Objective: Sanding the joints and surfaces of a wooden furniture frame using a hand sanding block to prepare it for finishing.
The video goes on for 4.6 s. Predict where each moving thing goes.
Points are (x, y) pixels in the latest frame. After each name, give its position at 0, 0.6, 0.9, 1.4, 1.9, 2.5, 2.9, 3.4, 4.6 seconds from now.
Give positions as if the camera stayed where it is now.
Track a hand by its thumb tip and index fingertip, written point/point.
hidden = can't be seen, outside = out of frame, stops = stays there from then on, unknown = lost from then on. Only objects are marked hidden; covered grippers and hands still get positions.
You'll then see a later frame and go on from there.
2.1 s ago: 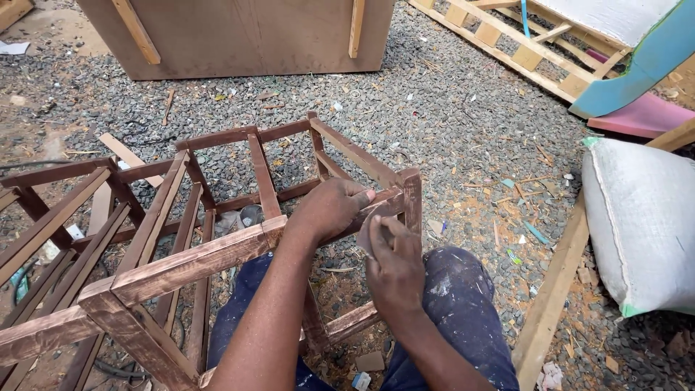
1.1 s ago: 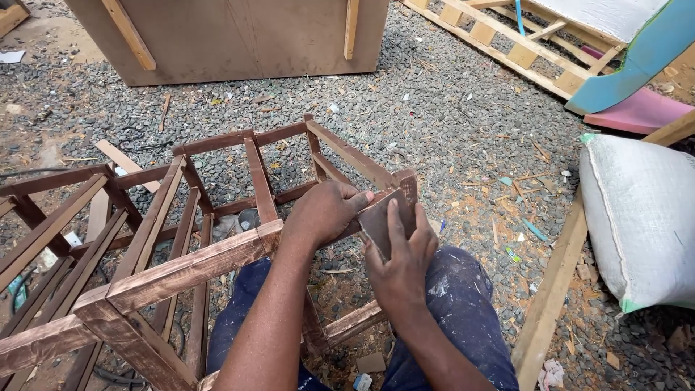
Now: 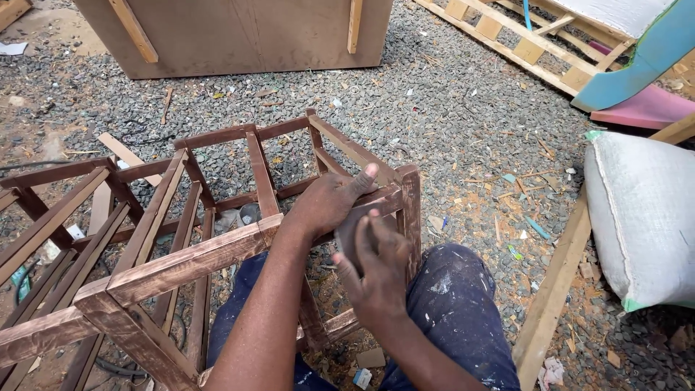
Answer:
folded brown sandpaper: (354, 234) (350, 240) (348, 239) (387, 210) (356, 230) (370, 221) (385, 217) (375, 223) (372, 224)
left hand: (369, 169)/(368, 203) (371, 163)/(370, 193) (372, 157)/(370, 190) (372, 173)/(363, 205) (375, 176)/(368, 200) (375, 182)/(370, 202) (374, 185)/(368, 204) stops
right hand: (340, 255)/(365, 217) (336, 260)/(353, 227) (332, 261)/(353, 227) (365, 225)/(389, 197) (339, 251)/(362, 215) (353, 241)/(379, 209) (364, 230)/(389, 205) (356, 239)/(381, 209) (357, 240)/(380, 210)

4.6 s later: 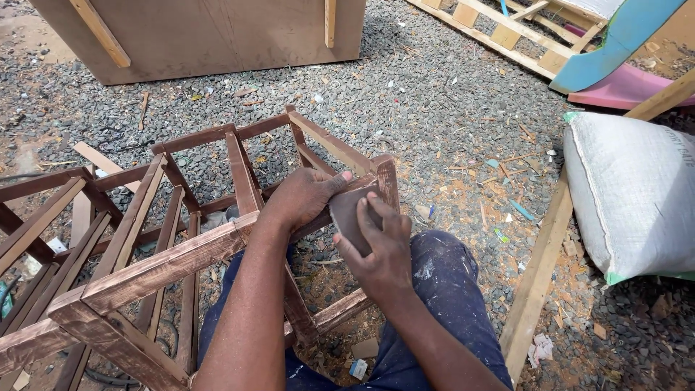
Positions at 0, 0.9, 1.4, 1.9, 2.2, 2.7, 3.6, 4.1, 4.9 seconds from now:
folded brown sandpaper: (352, 216) (356, 214) (339, 231) (371, 210) (368, 212) (342, 226) (356, 218) (369, 210) (332, 238)
left hand: (348, 178)/(342, 201) (339, 155)/(343, 192) (341, 158)/(342, 191) (343, 161)/(340, 198) (343, 163)/(336, 206) (348, 170)/(337, 206) (348, 175)/(337, 207) (337, 176)/(337, 207) (337, 179)/(339, 204)
right hand: (337, 234)/(360, 202) (340, 232)/(364, 203) (321, 249)/(342, 213) (347, 225)/(373, 196) (347, 228)/(372, 196) (326, 246)/(346, 210) (338, 237)/(361, 202) (351, 227)/(376, 194) (319, 258)/(338, 218)

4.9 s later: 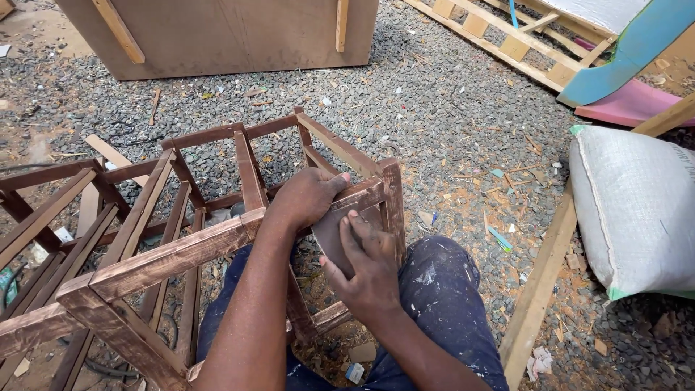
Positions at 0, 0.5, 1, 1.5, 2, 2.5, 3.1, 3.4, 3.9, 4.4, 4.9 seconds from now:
folded brown sandpaper: (336, 239) (428, 191) (418, 207) (426, 208) (404, 224) (384, 239) (334, 195) (304, 232) (290, 234) (317, 244) (370, 230)
brown wooden furniture frame: (182, 231) (179, 235) (188, 236) (178, 247) (159, 274) (152, 281) (128, 283) (126, 281) (117, 285) (119, 279) (134, 270)
left hand: (342, 181)/(343, 206) (351, 192)/(347, 190) (373, 207)/(379, 183) (326, 238)/(323, 206) (290, 227)/(292, 221) (283, 196)/(283, 203) (260, 261)/(263, 237) (265, 257)/(267, 237) (260, 255)/(265, 236) (266, 253)/(269, 215) (294, 228)/(288, 234)
right hand: (322, 258)/(341, 220) (412, 194)/(440, 173) (418, 207)/(429, 186) (437, 207)/(428, 197) (413, 233)/(403, 209) (406, 247)/(379, 210) (345, 208)/(306, 170) (329, 235)/(284, 224) (307, 223)/(287, 226) (341, 250)/(297, 233) (356, 215)/(392, 175)

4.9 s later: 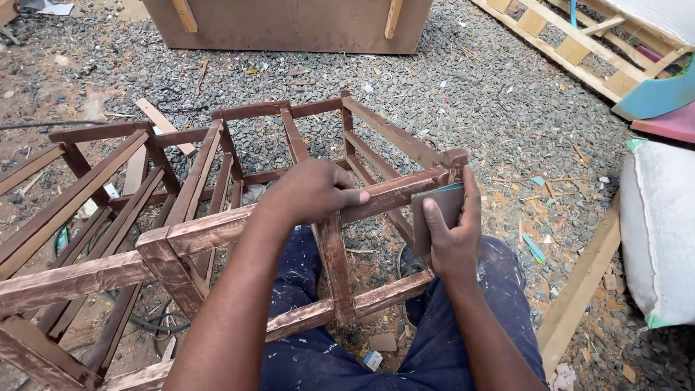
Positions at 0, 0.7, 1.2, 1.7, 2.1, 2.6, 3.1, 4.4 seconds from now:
folded brown sandpaper: (437, 215) (369, 241) (413, 219) (373, 233) (410, 224) (359, 239) (356, 233) (388, 233)
brown wooden furniture frame: (212, 217) (212, 216) (203, 219) (201, 219) (196, 226) (192, 229) (191, 228) (196, 227)
left hand: (362, 202)/(352, 207) (369, 183)/(351, 215) (364, 179)/(347, 215) (372, 172)/(356, 205) (366, 170)/(354, 198) (366, 172)/(351, 209) (367, 173)/(352, 208) (370, 188)/(345, 221)
right hand: (426, 197)/(467, 163) (352, 217)/(374, 213) (404, 192)/(429, 188) (361, 211)/(386, 207) (401, 204)/(422, 194) (345, 225)/(369, 215) (342, 212)/(367, 207) (375, 220)/(404, 198)

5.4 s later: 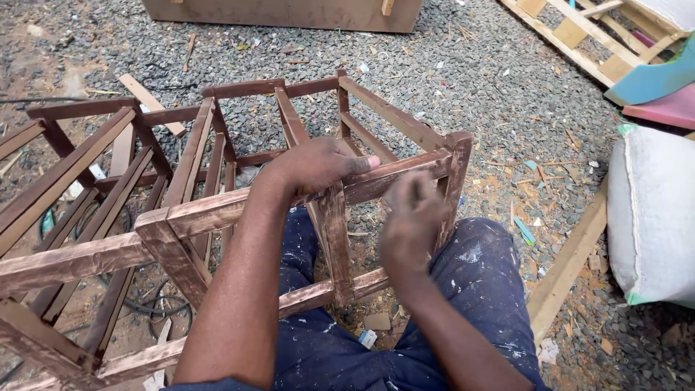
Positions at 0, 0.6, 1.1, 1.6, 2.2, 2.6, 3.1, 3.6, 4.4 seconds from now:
folded brown sandpaper: (404, 202) (393, 210) (354, 236) (437, 196) (388, 213) (403, 208) (389, 209) (379, 211) (364, 216)
brown wooden furniture frame: (208, 202) (215, 202) (214, 202) (214, 203) (204, 202) (199, 206) (199, 208) (195, 209) (192, 211)
left hand: (372, 167)/(351, 191) (369, 174)/(352, 196) (361, 203)/(362, 192) (362, 177)/(359, 189) (363, 164)/(355, 191) (364, 167)/(357, 190) (362, 166)/(358, 188) stops
right hand: (401, 189)/(389, 193) (399, 192)/(380, 208) (355, 248)/(356, 216) (431, 176)/(483, 151) (363, 200)/(396, 183) (381, 187)/(419, 181) (374, 186)/(413, 179) (360, 193)/(400, 185) (340, 201)/(380, 189)

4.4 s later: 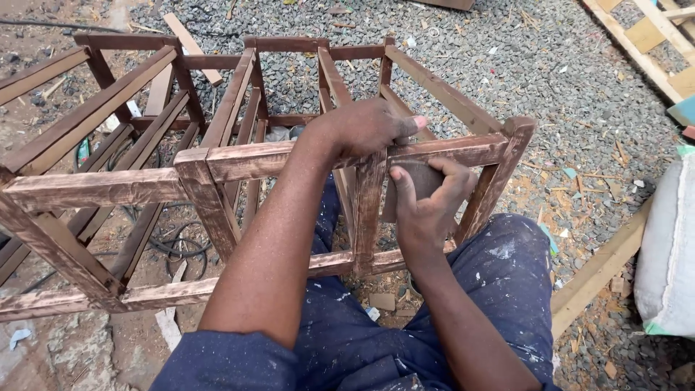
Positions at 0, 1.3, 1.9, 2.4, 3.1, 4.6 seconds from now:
folded brown sandpaper: (412, 188) (417, 175) (409, 195) (417, 184) (502, 170) (452, 179)
brown wooden furniture frame: (241, 154) (249, 153) (247, 150) (249, 150) (263, 150) (262, 150)
left hand: (420, 129)/(400, 158) (419, 132)/(399, 163) (423, 127)/(400, 165) (423, 127)/(388, 166) (431, 136)/(393, 167) (441, 123)/(408, 152)
right hand: (390, 168)/(433, 163) (393, 150)/(436, 149) (388, 179)/(429, 175) (393, 166)/(436, 164) (497, 142)/(536, 151) (436, 153)/(474, 157)

